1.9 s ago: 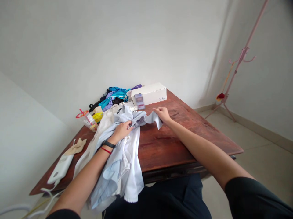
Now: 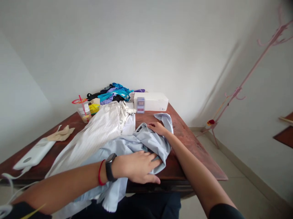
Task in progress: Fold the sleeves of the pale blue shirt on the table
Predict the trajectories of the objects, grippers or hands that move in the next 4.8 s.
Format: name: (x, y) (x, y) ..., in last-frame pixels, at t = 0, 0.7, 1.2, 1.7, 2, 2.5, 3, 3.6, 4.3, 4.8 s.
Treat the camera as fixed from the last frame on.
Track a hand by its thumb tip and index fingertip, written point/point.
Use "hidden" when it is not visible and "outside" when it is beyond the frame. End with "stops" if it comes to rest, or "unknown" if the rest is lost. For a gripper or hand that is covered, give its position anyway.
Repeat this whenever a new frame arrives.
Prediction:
pale blue shirt: (124, 149) (123, 157) (124, 158) (124, 158) (124, 158) (124, 158) (124, 158) (123, 159) (123, 156) (122, 156)
right hand: (147, 125)/(146, 127) (144, 130)/(141, 126) (144, 131)/(141, 127) (143, 131)/(141, 127) (143, 131)/(141, 127) (143, 131)/(141, 127) (143, 131)/(141, 127) (142, 131)/(140, 127) (148, 122)/(148, 115) (146, 123)/(146, 117)

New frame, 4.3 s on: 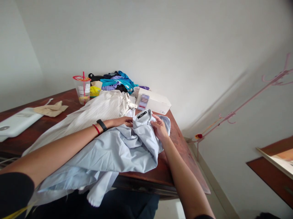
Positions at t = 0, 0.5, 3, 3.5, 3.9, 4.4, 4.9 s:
right hand: (151, 122)/(150, 114) (149, 122)/(149, 115) (153, 118)/(150, 117) (152, 118)/(153, 121) (152, 119)/(155, 115) (152, 118)/(152, 119) (151, 118)/(152, 120)

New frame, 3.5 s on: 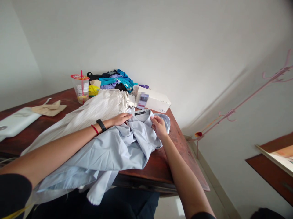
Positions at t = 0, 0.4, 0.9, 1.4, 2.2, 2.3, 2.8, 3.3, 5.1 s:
left hand: (135, 116)/(129, 121) (136, 117)/(130, 120) (136, 119)/(130, 122) (136, 119)/(129, 122) (136, 119)/(129, 121) (136, 119)/(129, 121) (135, 119)/(129, 121) (135, 118)/(130, 121) (134, 119)/(133, 111)
right hand: (151, 117)/(152, 120) (152, 117)/(154, 114) (151, 117)/(152, 118) (150, 117)/(151, 119) (149, 118)/(149, 120) (149, 118)/(149, 120) (150, 117)/(149, 121) (150, 117)/(149, 121) (166, 121)/(167, 121)

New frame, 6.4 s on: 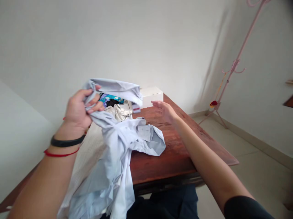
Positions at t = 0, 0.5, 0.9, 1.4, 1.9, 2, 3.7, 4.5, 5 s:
pale blue shirt: (117, 140) (108, 157) (108, 165) (110, 165) (107, 166) (106, 166) (170, 166) (158, 147) (157, 147)
left hand: (94, 91)/(99, 89) (86, 136)/(77, 141) (110, 139)/(110, 128) (103, 137)/(100, 130) unknown
right hand: (157, 103)/(154, 103) (142, 135)/(140, 129) (150, 123)/(155, 125) (162, 105)/(163, 105) (134, 129)/(133, 126) (133, 128)/(132, 126) unknown

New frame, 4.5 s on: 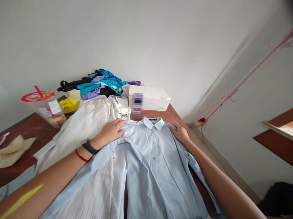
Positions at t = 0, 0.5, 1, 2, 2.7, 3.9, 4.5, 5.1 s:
pale blue shirt: (156, 164) (155, 164) (157, 168) (154, 170) (154, 171) (154, 171) (153, 170) (152, 169)
left hand: (124, 129)/(127, 123) (124, 129)/(127, 123) (125, 130)/(128, 123) (127, 150)/(132, 131) (128, 136)/(130, 133) (127, 137)/(130, 133) (128, 134)/(130, 131) (152, 131)/(148, 121)

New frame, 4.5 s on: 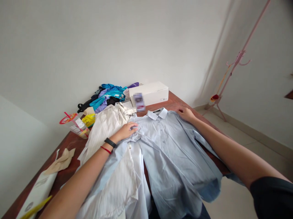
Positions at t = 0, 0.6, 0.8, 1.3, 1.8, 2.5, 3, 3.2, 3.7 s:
left hand: (138, 128)/(139, 126) (158, 121)/(153, 114) stops
right hand: (177, 111)/(178, 114) (177, 111)/(177, 114) (175, 111)/(173, 110) (164, 123)/(161, 116) (203, 130)/(203, 127) (228, 130)/(234, 134) (238, 111)/(242, 108) (238, 103)/(241, 101) (209, 120)/(208, 120)

